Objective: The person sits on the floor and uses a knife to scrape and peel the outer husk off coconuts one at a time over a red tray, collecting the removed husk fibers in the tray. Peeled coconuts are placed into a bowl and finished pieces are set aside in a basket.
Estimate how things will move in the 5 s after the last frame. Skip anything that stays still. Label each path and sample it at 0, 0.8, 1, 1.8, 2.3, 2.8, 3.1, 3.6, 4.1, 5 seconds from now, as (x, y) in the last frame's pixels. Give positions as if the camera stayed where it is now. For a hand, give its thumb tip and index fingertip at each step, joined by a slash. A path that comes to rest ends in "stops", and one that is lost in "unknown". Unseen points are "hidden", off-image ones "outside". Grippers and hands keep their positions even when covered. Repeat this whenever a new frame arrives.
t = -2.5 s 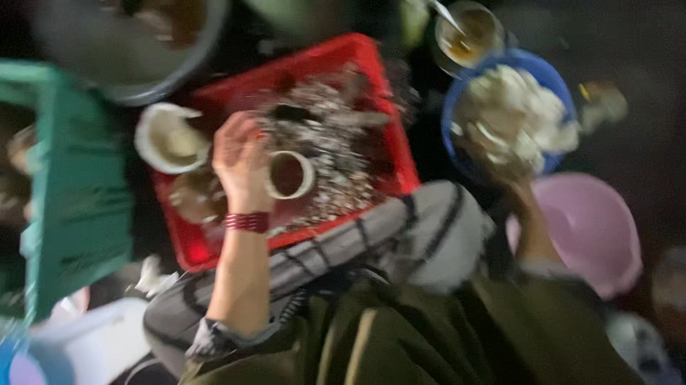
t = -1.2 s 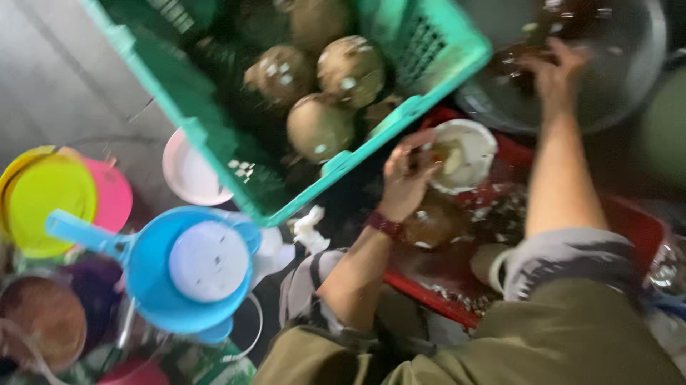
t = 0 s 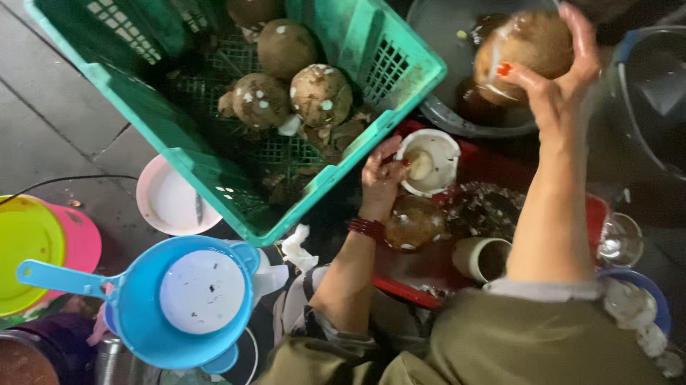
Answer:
brown coconut with patches of white flesh: (260, 101) (260, 101) (260, 98) (493, 207) (505, 270) (482, 265) (477, 260) (471, 266) (470, 260) (471, 268)
small peeling knife: hidden hidden hidden hidden hidden hidden (518, 257) (508, 226) (482, 248) (461, 270)
wet brown coconut: (522, 57) (481, 96) stops
left hand: (407, 161)/(397, 133) (412, 138)/(401, 114) (413, 138)/(403, 117) (452, 217)/(452, 172) (501, 298)/(491, 235) (485, 300)/(463, 231) (468, 288)/(468, 230) (475, 299)/(461, 234) (478, 282)/(471, 237) (484, 291)/(473, 239)
right hand: (496, 79)/(538, 25) (290, 112)/(238, 64) (271, 103)/(220, 77) (554, 210)/(498, 189) (516, 255)/(500, 250) (502, 279)/(525, 245) (500, 263)/(507, 247) (513, 251)/(495, 241) (491, 268)/(487, 258) (490, 268)/(495, 253)

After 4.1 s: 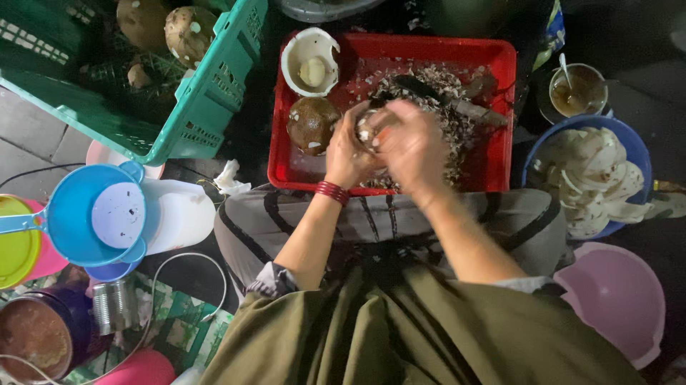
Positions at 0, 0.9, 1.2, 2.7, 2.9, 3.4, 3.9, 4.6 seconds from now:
brown coconut with patches of white flesh: (374, 130) (382, 140) (384, 134) (394, 140) (401, 139) (397, 135) stops
small peeling knife: (377, 113) (368, 142) (381, 129) (408, 113) (416, 94) (414, 94) (382, 119) (386, 113)
left hand: (393, 151)/(367, 107) (405, 159)/(374, 110) (400, 159)/(387, 115) (405, 171)/(395, 114) (403, 175)/(407, 112) (404, 166)/(389, 112) (409, 149)/(396, 107) (401, 147)/(398, 106)
right hand: (389, 129)/(389, 123) (390, 130)/(396, 116) (395, 129)/(394, 123) (410, 119)/(408, 119) (417, 113)/(409, 117) (409, 121)/(402, 122) (408, 124)/(405, 119) (410, 118)/(407, 113)

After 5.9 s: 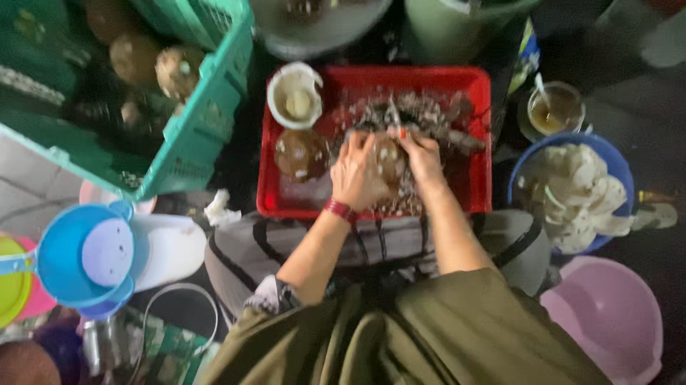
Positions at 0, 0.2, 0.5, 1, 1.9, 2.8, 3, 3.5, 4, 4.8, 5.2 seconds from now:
small peeling knife: (396, 118) (358, 151) (399, 120) (355, 158) (378, 150) (409, 134) (357, 158) (361, 159) (368, 147) (371, 142) (387, 129)
left hand: (386, 188)/(382, 142) (389, 168)/(381, 133) (392, 188)/(380, 135) (392, 188)/(385, 140) (395, 180)/(379, 133) (396, 194)/(381, 140) (398, 178)/(383, 137) (396, 175)/(379, 133) (390, 162)/(372, 133) (394, 167)/(375, 130) (393, 177)/(375, 135)
right hand: (393, 143)/(388, 147) (389, 143)/(390, 138) (401, 141)/(397, 142) (393, 146)/(398, 134) (401, 145)/(397, 142) (404, 149)/(399, 147) (393, 158)/(392, 147) (406, 149)/(403, 140) (388, 157)/(387, 148) (386, 151)/(387, 137) (389, 141)/(387, 142)

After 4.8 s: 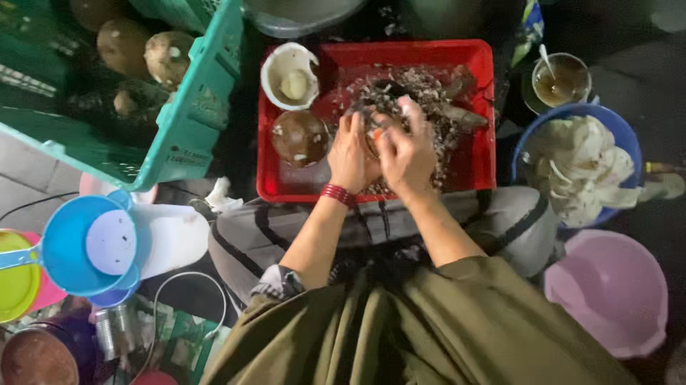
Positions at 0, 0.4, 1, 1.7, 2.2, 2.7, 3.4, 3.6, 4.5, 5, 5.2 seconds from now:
brown coconut with patches of white flesh: (377, 138) (382, 136) (379, 138) (381, 136) (386, 136) (387, 137) (392, 143) (385, 134) (384, 140) stops
small peeling knife: (370, 122) (387, 108) (382, 114) (374, 122) (400, 90) (404, 95) (413, 121) (409, 96) (399, 96) (395, 100) (389, 115)
left hand: (395, 148)/(374, 110) (394, 157)/(374, 115) (392, 165)/(380, 111) (396, 155)/(385, 109) (393, 167)/(383, 115) (394, 168)/(387, 108) (395, 172)/(389, 115) (396, 166)/(376, 106) (393, 174)/(379, 117) stops
right hand: (386, 131)/(386, 116) (389, 121)/(387, 122) (397, 112)/(393, 115) (396, 123)/(395, 114) (398, 111)/(391, 108) (403, 114)/(397, 116) (400, 125)/(393, 126) (403, 124)/(401, 121) (398, 125)/(391, 120) (396, 125)/(392, 120) (401, 128)/(396, 130)

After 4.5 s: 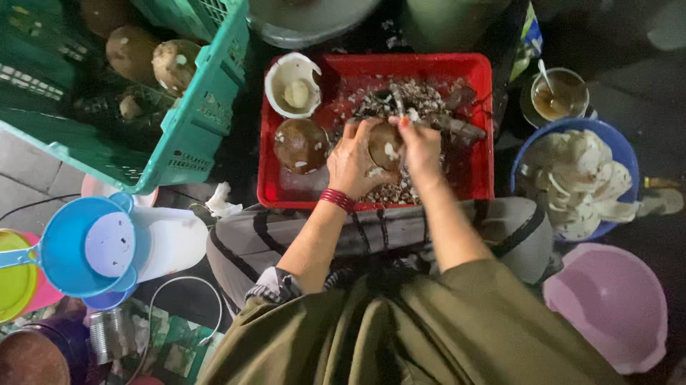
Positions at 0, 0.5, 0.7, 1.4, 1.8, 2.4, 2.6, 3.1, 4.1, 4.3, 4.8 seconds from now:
small peeling knife: (400, 105) (396, 109) (390, 123) (386, 126) (401, 118) (375, 143) (405, 107) (399, 104) (409, 116) (380, 139) (362, 139)
left hand: (393, 179)/(380, 124) (393, 177)/(381, 126) (397, 176)/(380, 127) (392, 163)/(384, 116) (389, 181)/(387, 133) (391, 163)/(374, 137) (393, 161)/(380, 116) (395, 162)/(385, 114) (391, 183)/(385, 129) (393, 167)/(382, 121) (393, 162)/(379, 116)
right hand: (399, 132)/(392, 128) (397, 132)/(393, 128) (401, 136)/(396, 138) (399, 133)/(395, 131) (405, 132)/(396, 139) (395, 139)/(395, 132) (405, 129)/(401, 127) (404, 119)/(399, 112) (400, 132)/(395, 139) stops

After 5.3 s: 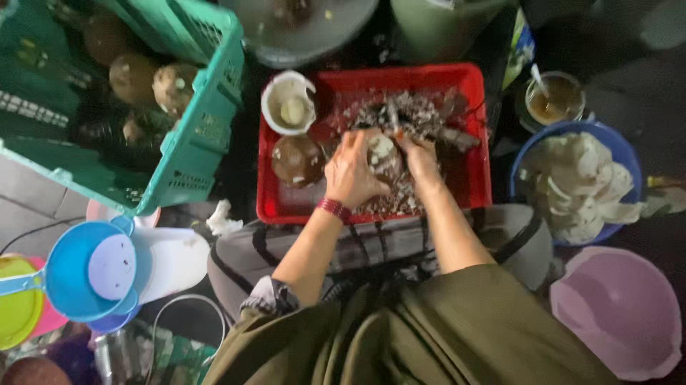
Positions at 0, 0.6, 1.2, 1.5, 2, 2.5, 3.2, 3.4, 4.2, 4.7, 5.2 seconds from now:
small peeling knife: (393, 119) (387, 126) (393, 121) (387, 139) (397, 129) (393, 121) (411, 123) (403, 111) (415, 125) (400, 125) (384, 144)
left hand: (388, 189)/(375, 135) (385, 181)/(372, 134) (395, 183)/(386, 133) (391, 185)/(378, 141) (387, 192)/(385, 140) (392, 186)/(382, 136) (394, 180)/(377, 131) (395, 176)/(384, 133) (390, 171)/(383, 128) (394, 185)/(371, 124) (397, 177)/(373, 130)
right hand: (390, 140)/(385, 136) (397, 140)/(397, 137) (405, 137)/(398, 136) (398, 143)/(396, 140) (399, 141)/(390, 145) (399, 137)/(393, 142) (407, 138)/(400, 136) (410, 142)/(402, 137) (413, 135)/(408, 134) (401, 141)/(401, 132) (391, 149)/(392, 139)

